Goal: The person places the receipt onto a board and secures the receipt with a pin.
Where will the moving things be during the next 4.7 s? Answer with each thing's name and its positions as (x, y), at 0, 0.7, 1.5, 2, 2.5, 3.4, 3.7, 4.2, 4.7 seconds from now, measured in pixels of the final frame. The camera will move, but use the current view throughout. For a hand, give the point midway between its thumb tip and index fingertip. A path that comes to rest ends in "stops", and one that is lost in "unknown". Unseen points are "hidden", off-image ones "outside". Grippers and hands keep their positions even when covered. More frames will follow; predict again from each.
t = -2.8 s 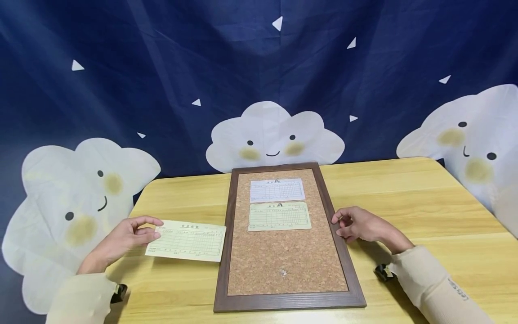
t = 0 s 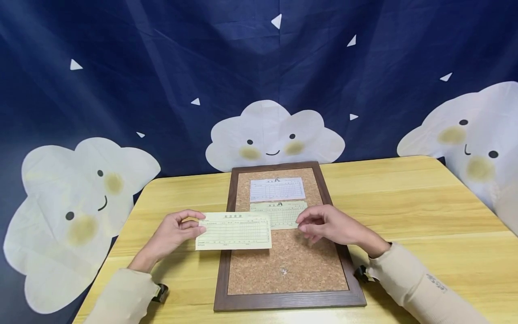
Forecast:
pale green paper receipt: (234, 230) (245, 231) (256, 232) (264, 236) (272, 239) (280, 243) (281, 246) (282, 249) (281, 251)
left hand: (203, 226) (212, 226) (223, 229) (229, 233) (236, 238) (246, 244) (248, 246) (249, 250) (249, 250)
right hand: (298, 229) (292, 231) (290, 234) (296, 235) (303, 236) (312, 242) (312, 244) (313, 246) (311, 249)

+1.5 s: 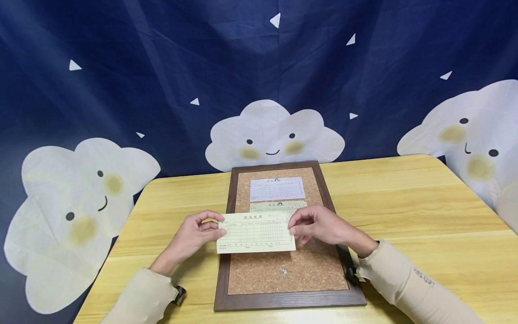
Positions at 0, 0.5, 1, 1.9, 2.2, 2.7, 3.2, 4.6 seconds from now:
pale green paper receipt: (256, 232) (263, 236) (272, 239) (280, 243) (281, 246) (282, 249) stops
left hand: (222, 228) (229, 233) (236, 238) (246, 243) (248, 246) (249, 250) stops
right hand: (290, 233) (296, 234) (303, 236) (312, 242) (312, 243) (312, 246) stops

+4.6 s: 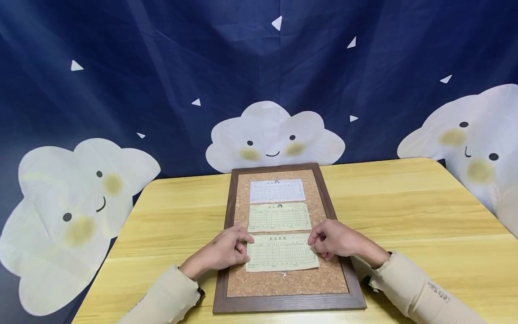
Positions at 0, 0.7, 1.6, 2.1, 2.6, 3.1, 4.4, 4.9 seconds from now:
right hand: (312, 250) (311, 253) (312, 252) (313, 249) (322, 241) (334, 234) (358, 233) (365, 244)

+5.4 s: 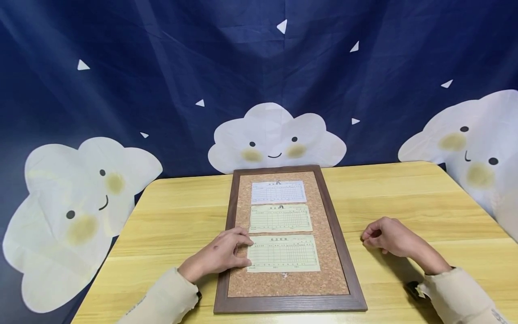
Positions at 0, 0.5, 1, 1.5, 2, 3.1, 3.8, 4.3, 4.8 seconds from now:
small metal push pin: (363, 240) (363, 239) (360, 237) (355, 235) (352, 229) (338, 225) (331, 224) (327, 231) (325, 238)
right hand: (364, 246) (365, 244) (361, 242) (357, 240) (352, 233) (338, 230) (332, 231) (328, 236) (325, 241)

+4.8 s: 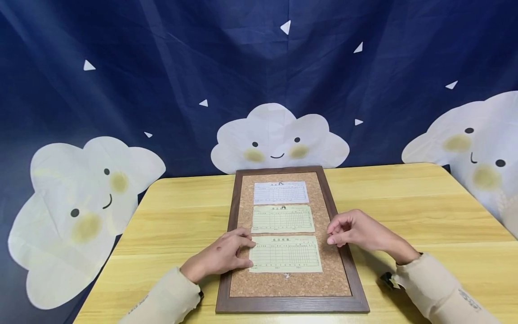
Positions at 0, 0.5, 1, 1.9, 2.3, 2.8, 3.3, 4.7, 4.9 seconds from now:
small metal push pin: (328, 238) (324, 233) (316, 225) (303, 225) (297, 225) (291, 228) (284, 232) (282, 236) (282, 236)
right hand: (327, 242) (323, 235) (317, 228) (302, 227) (297, 228) (290, 230) (283, 234) (281, 237) (280, 238)

